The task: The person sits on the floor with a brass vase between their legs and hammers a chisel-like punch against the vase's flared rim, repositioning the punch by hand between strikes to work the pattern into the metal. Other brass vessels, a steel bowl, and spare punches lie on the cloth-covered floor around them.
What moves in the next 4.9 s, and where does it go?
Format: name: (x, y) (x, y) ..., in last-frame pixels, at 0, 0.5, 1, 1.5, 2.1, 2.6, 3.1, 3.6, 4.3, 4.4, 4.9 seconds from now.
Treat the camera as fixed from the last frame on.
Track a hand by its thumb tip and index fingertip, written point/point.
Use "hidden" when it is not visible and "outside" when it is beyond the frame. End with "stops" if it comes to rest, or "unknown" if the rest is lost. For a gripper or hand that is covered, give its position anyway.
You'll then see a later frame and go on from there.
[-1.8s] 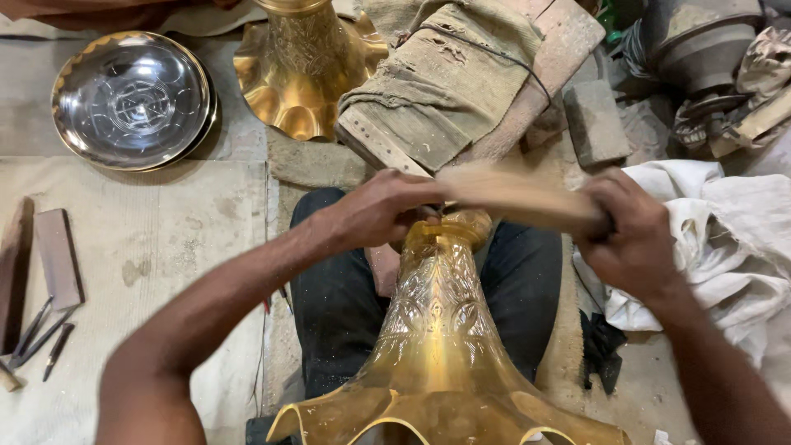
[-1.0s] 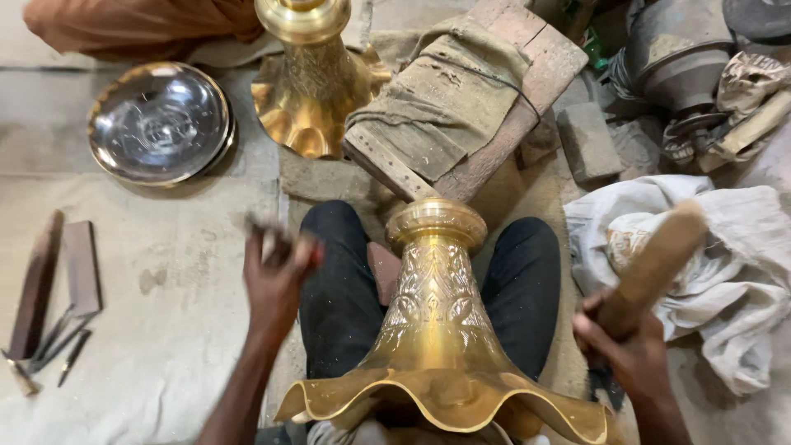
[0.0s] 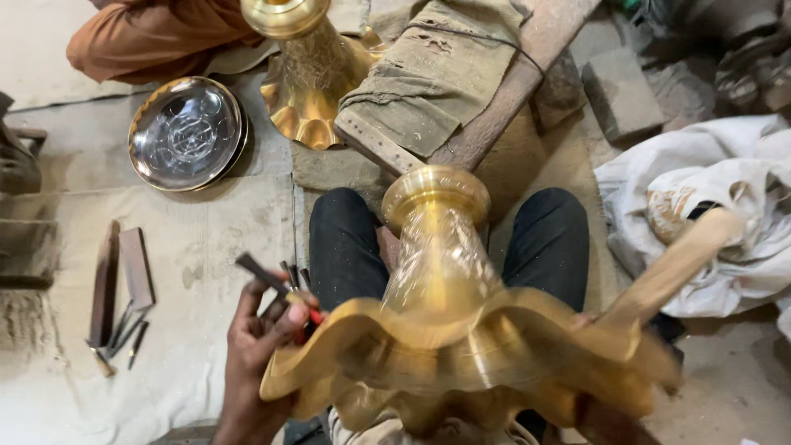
engraved brass vase with fluted rim: (447, 309) (431, 324) stops
wooden mallet stick: (667, 274) (587, 259) (590, 166) (553, 173) (615, 256) (550, 248) (568, 217) (591, 204) (471, 136) (463, 117) (457, 167)
steel punch with yellow band and red tip: (279, 287) (362, 210) (464, 176) (463, 186) (470, 211) (469, 214) (483, 183) (479, 193) (427, 170) (420, 164) (424, 202)
left hand: (296, 311)/(283, 279) (374, 233)/(370, 198) (449, 192)/(481, 154) (443, 193)/(478, 168) (463, 212)/(487, 209) (462, 215)/(492, 211) (464, 189)/(492, 177) (458, 196)/(493, 184) (419, 182)/(426, 149) (422, 182)/(421, 152) (431, 191)/(418, 174)
right hand: (580, 349)/(564, 326) (548, 315)/(559, 300) (575, 217)/(608, 208) (569, 207)/(586, 199) (574, 251)/(581, 253) (569, 254)/(582, 261) (568, 252)/(591, 250) (565, 217)/(571, 219) (569, 155)/(569, 135) (565, 147)/(566, 130) (559, 174)/(558, 148)

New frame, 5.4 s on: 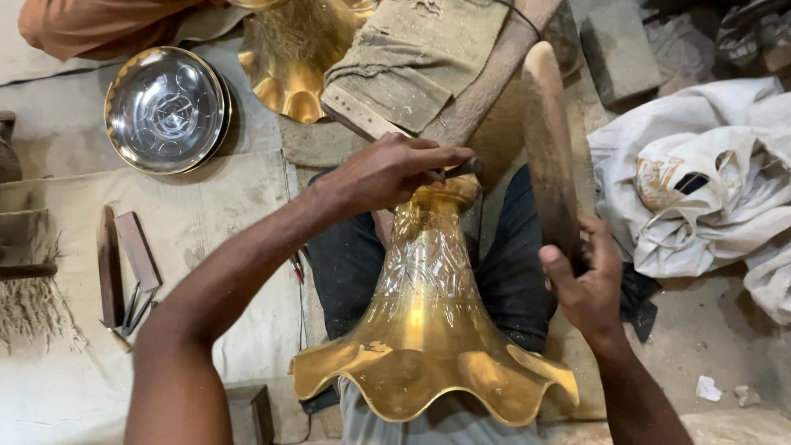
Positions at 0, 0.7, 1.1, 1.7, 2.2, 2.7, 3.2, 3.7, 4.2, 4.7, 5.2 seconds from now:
wooden mallet stick: (551, 155) (550, 154) (562, 175) (541, 188) (541, 187) (540, 187) (543, 184) (572, 183) (557, 189) (535, 177) (556, 157)
steel punch with yellow band and red tip: (459, 171) (456, 165) (265, 197) (274, 231) (280, 255) (287, 271) stops
steel punch with red tip: (298, 267) (298, 267) (298, 267) (298, 267) (276, 261) (253, 256) (259, 222) (268, 173) (454, 163) (453, 169) (453, 171)
left hand: (441, 177)/(475, 155) (445, 180)/(475, 151) (286, 203)/(242, 142) (312, 256)/(301, 264) (293, 242)/(293, 250) (279, 252)/(271, 242) (286, 245)/(279, 246) (297, 178)/(286, 155) (439, 173)/(462, 153) (445, 176)/(467, 160) (434, 174)/(461, 157)
right hand: (539, 251)/(555, 229) (533, 253)/(547, 240) (529, 241)/(549, 243) (517, 231)/(531, 228) (517, 230)/(530, 229) (517, 231)/(529, 229) (518, 226)/(531, 226) (528, 236)/(544, 228) (543, 248)/(569, 244) (531, 236)/(557, 231) (537, 212)/(553, 193)

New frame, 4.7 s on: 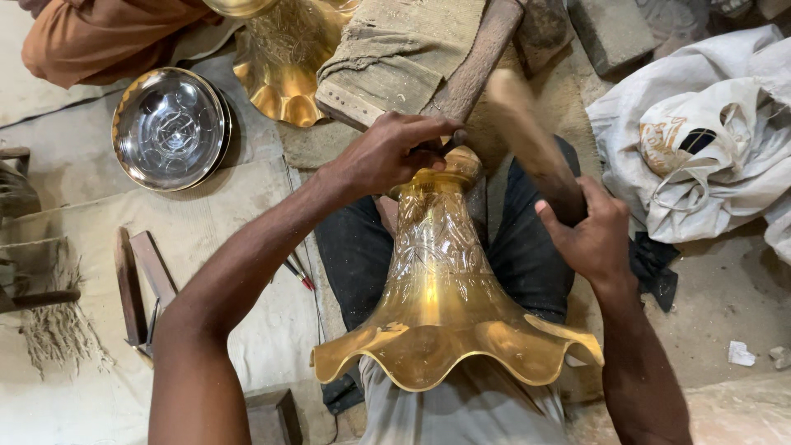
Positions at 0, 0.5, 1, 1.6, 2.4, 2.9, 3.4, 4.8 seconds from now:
wooden mallet stick: (535, 146) (553, 122) (489, 138) (509, 138) (584, 131) (493, 148) (519, 127) (512, 141)
left hand: (445, 154)/(465, 136) (433, 155)/(459, 134) (438, 156)/(461, 137) (442, 158)/(461, 139) (442, 155)/(465, 143) (441, 152)/(462, 148) (439, 144)/(463, 142) (433, 156)/(448, 140)
right hand: (538, 205)/(563, 197) (540, 180)/(554, 159) (529, 168)/(539, 161) (524, 173)/(538, 177) (525, 178)/(536, 182) (519, 179)/(537, 184) (516, 180)/(533, 178) (531, 192)/(560, 172)

